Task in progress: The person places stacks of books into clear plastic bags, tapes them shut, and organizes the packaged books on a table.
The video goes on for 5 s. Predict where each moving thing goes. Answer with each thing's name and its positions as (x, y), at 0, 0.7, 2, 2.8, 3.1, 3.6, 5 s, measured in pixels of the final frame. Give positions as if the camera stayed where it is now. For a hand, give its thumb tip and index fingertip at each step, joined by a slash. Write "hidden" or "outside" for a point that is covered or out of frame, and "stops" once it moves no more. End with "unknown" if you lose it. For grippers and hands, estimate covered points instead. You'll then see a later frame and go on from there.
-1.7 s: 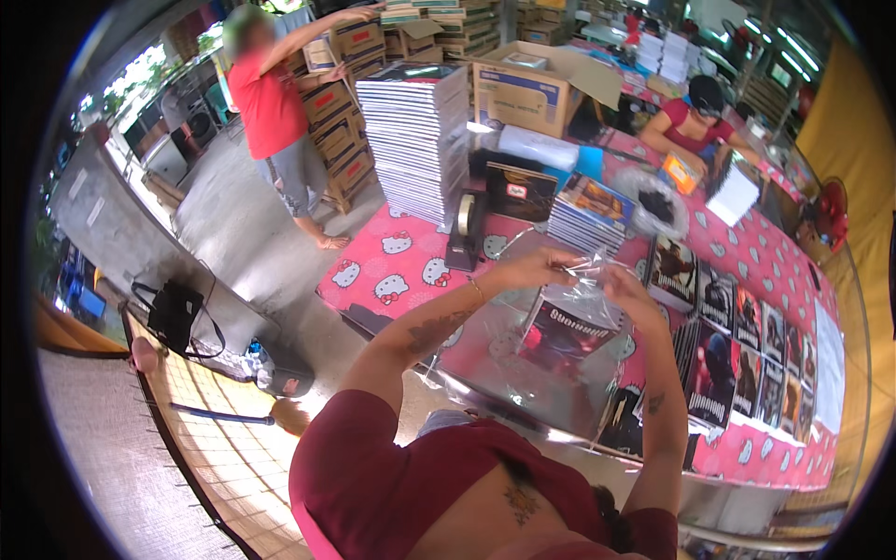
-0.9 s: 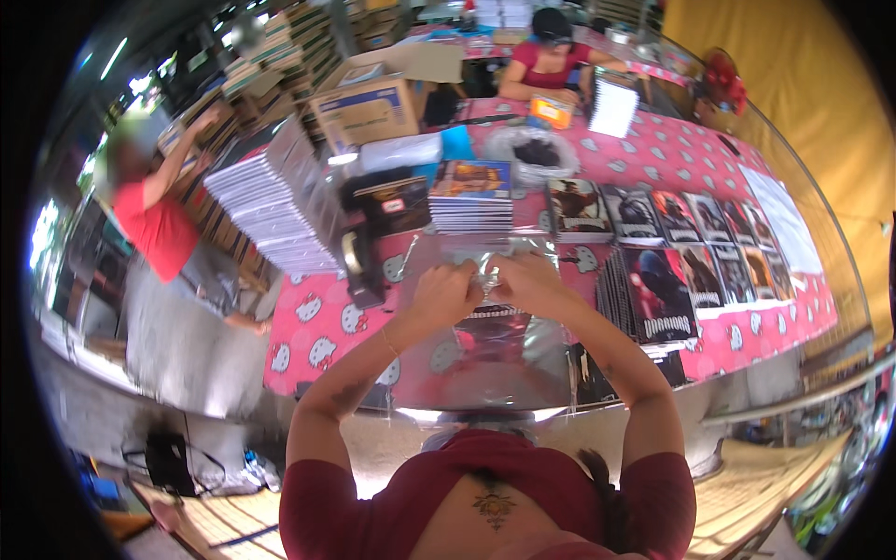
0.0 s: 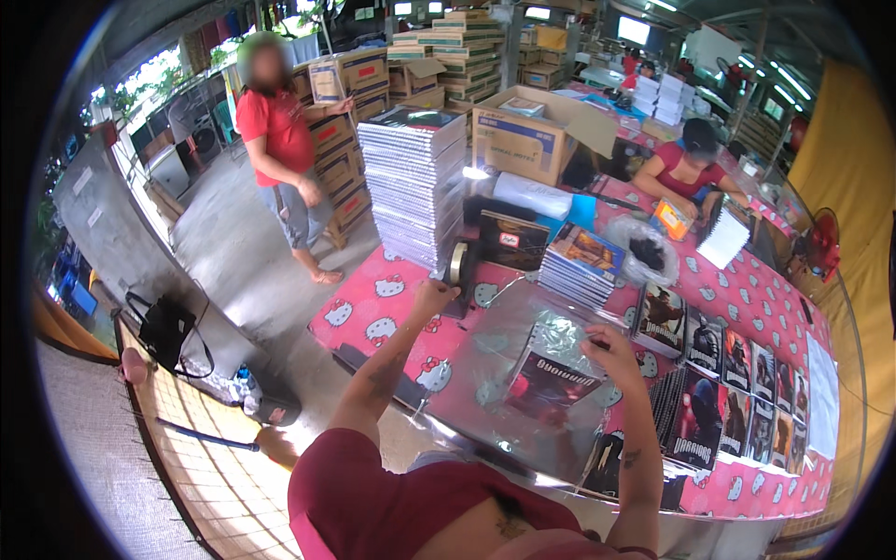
plastic-wrapped bundle of Warriors notebooks: (556, 367) (553, 369) (409, 73) (397, 105) stops
stack of Warriors spiral notebooks: (694, 417) (694, 417) (694, 417) (698, 418) (690, 418) (740, 396) (387, 312)
left hand: (453, 292)/(446, 293) (523, 300)/(515, 293) (395, 74)/(355, 82) (672, 410)/(677, 402) (666, 414)/(649, 404) (640, 414)/(715, 413) (372, 335)/(373, 317)
right hand: (584, 346)/(586, 332) (578, 347)/(581, 334) (718, 397)/(737, 378) (708, 426)/(704, 435) (709, 416)/(706, 411) (758, 402)/(756, 355) (393, 335)/(423, 296)

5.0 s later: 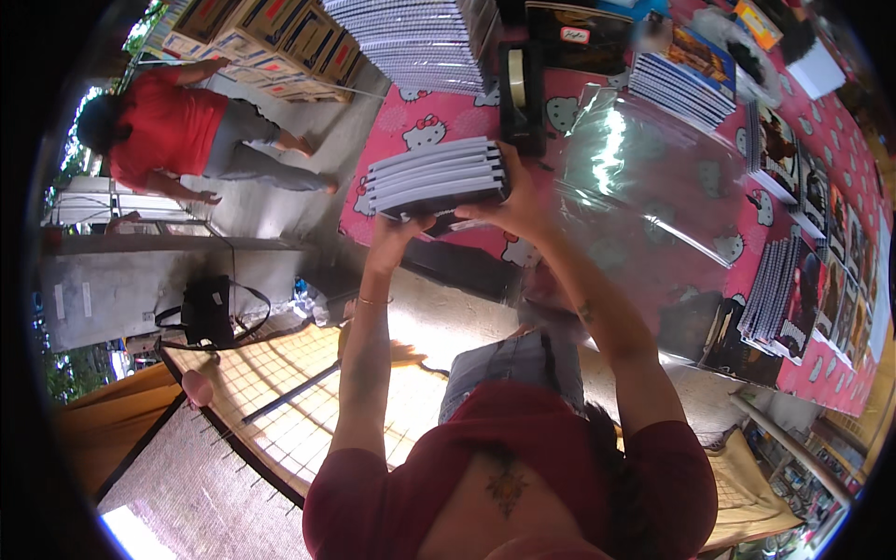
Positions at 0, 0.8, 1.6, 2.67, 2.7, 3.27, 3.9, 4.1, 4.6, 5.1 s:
stack of Warriors spiral notebooks: (437, 185) (445, 180) (657, 226) (655, 214) stops
clear plastic wrapping sheet: (644, 203) (644, 203) (644, 203) (646, 234) (648, 234) (661, 211) (654, 194) (658, 197) (665, 202) (657, 198)
left hand: (426, 220)/(419, 191) (466, 213)/(426, 124) (633, 212)/(608, 205) (559, 296)/(565, 284) (559, 296)/(567, 285) (541, 210)/(543, 198) (584, 174)/(581, 177) (582, 165)/(582, 171) (665, 127)/(663, 117) (667, 131)/(674, 125)
right hand: (458, 216)/(482, 142) (468, 215)/(485, 144) (693, 246)/(689, 241) (660, 326)/(664, 321) (660, 325)/(665, 320) (700, 294)/(704, 281) (712, 241)/(695, 241) (732, 250)/(714, 248) (602, 259)/(632, 227) (605, 263)/(633, 228)

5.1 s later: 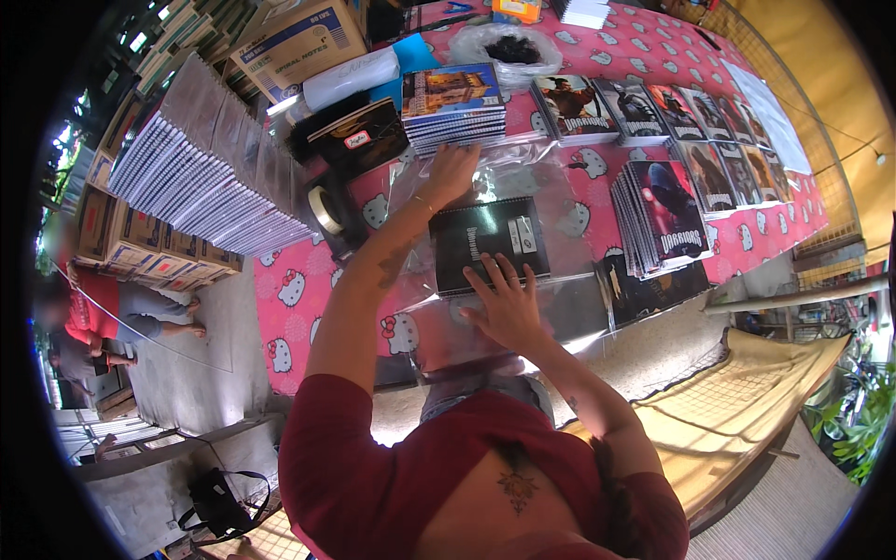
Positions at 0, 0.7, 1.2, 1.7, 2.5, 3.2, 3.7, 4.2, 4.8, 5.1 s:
left hand: (469, 167)/(472, 157) (486, 217)/(487, 209) (500, 248)/(498, 239) (490, 250)/(495, 238) (412, 207)/(430, 237) (487, 237)/(490, 225) (490, 252)/(491, 237) (416, 271)/(398, 256) (349, 264)/(354, 261) (400, 250)/(399, 252)
right hand: (468, 310)/(470, 270) (467, 307)/(471, 266) (478, 304)/(475, 269) (511, 261)/(508, 231) (513, 247)/(505, 227) (487, 303)/(484, 272) (495, 292)/(497, 255) (515, 289)/(509, 246) stops

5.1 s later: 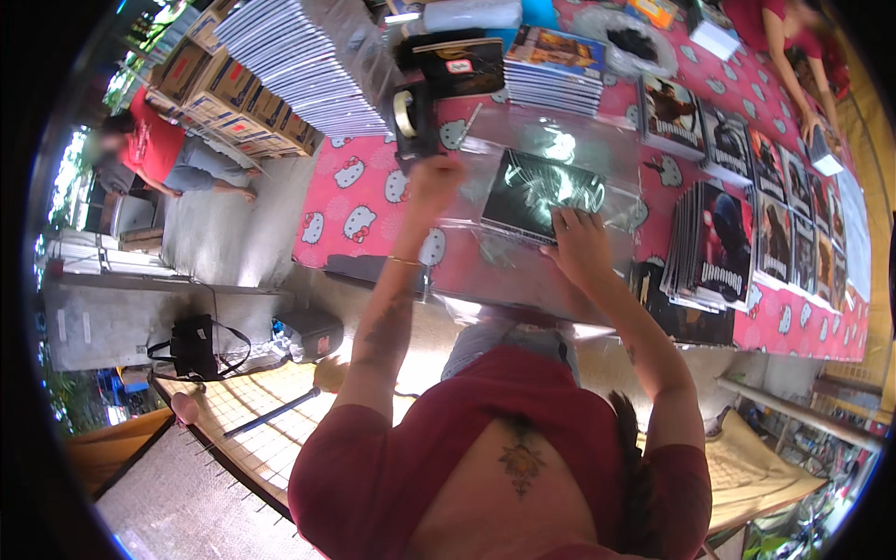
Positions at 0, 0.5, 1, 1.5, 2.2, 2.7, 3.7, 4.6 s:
stack of Warriors spiral notebooks: (543, 197) (547, 200) (552, 202) (540, 196) (520, 190) (541, 189) (547, 193) (536, 180)
clear plastic wrapping sheet: (543, 195) (547, 197) (552, 199) (540, 188) (523, 182) (543, 177) (550, 184) (539, 173)
left hand: (461, 170)/(460, 172) (545, 205)/(519, 203) (517, 220)/(523, 196) (406, 151)/(397, 146) (462, 132)/(469, 120) (522, 130)/(532, 125) (506, 166)/(514, 136) (454, 113)/(438, 99)
right hand: (546, 251)/(556, 211) (541, 243)/(560, 206) (590, 140)/(585, 150) (585, 185)/(584, 158) (478, 163)/(490, 127) (586, 208)/(598, 161) (553, 178)/(547, 143) (551, 153)/(556, 133)

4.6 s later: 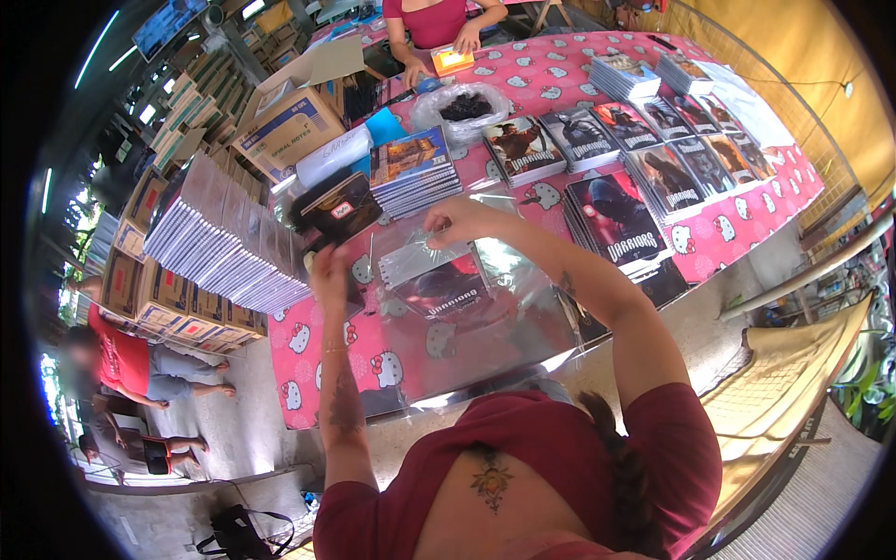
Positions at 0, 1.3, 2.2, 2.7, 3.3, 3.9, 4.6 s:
stack of Warriors spiral notebooks: (434, 276) (437, 278) (450, 247) (453, 272) (430, 296) (433, 288) (445, 282)
clear plastic wrapping sheet: (433, 269) (435, 272) (449, 244) (449, 262) (427, 290) (429, 279) (442, 271)
left hand: (350, 257)/(334, 250) (421, 244)/(419, 244) (429, 289)/(394, 254) (395, 253)/(395, 238) (341, 310)/(345, 309) (385, 257)/(388, 240) (403, 260)/(407, 251)
right hand: (432, 249)/(430, 230) (431, 243)/(426, 225) (487, 270)/(459, 272) (480, 222)/(468, 199) (405, 274)/(401, 251) (399, 287)/(397, 258) (492, 294)/(467, 259)

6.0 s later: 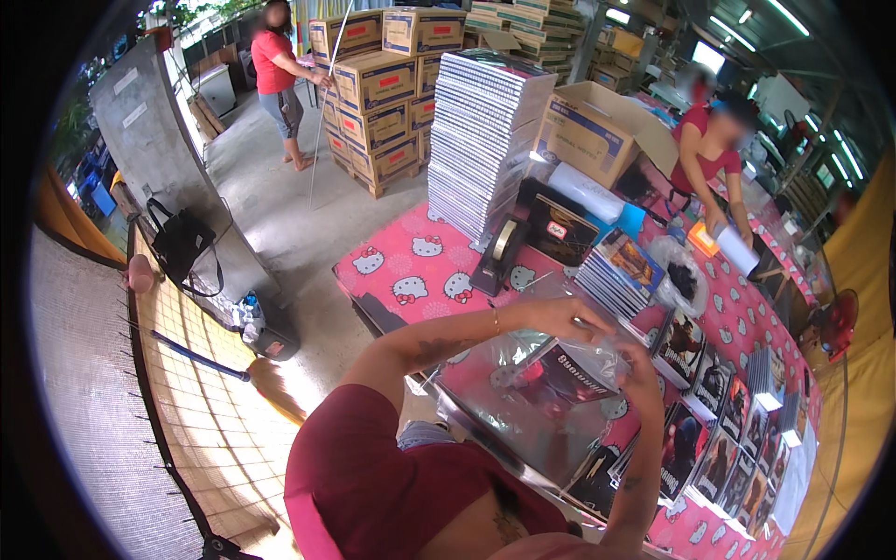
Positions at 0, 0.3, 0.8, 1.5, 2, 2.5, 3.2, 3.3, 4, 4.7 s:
stack of Warriors spiral notebooks: (567, 375) (568, 376) (571, 373) (574, 360) (577, 362) (571, 361) (554, 78) (538, 54) (544, 65) (544, 65)
clear plastic wrapping sheet: (570, 370) (569, 373) (573, 369) (576, 355) (579, 357) (573, 358) (556, 79) (538, 54) (550, 67) (550, 67)
stack of Warriors spiral notebooks: (679, 451) (679, 451) (679, 451) (679, 451) (679, 451) (679, 451) (679, 451) (679, 451) (665, 464) (682, 444)
left hand: (595, 346)/(611, 327) (568, 371)/(592, 352) (597, 350)/(601, 327) (487, 264)/(478, 265) (477, 264)/(474, 262) (585, 339)/(584, 343) (538, 60)/(500, 52) (523, 37)/(477, 32) (583, 158)/(570, 152) (625, 445)/(652, 438)
right hand: (609, 376)/(619, 344) (597, 383)/(604, 365) (609, 363)/(617, 345) (608, 355)/(614, 343) (606, 355)/(613, 344) (605, 355)/(617, 341) (705, 384)/(735, 365) (711, 394)/(740, 378) (683, 463)/(688, 460) (706, 445)/(692, 439)

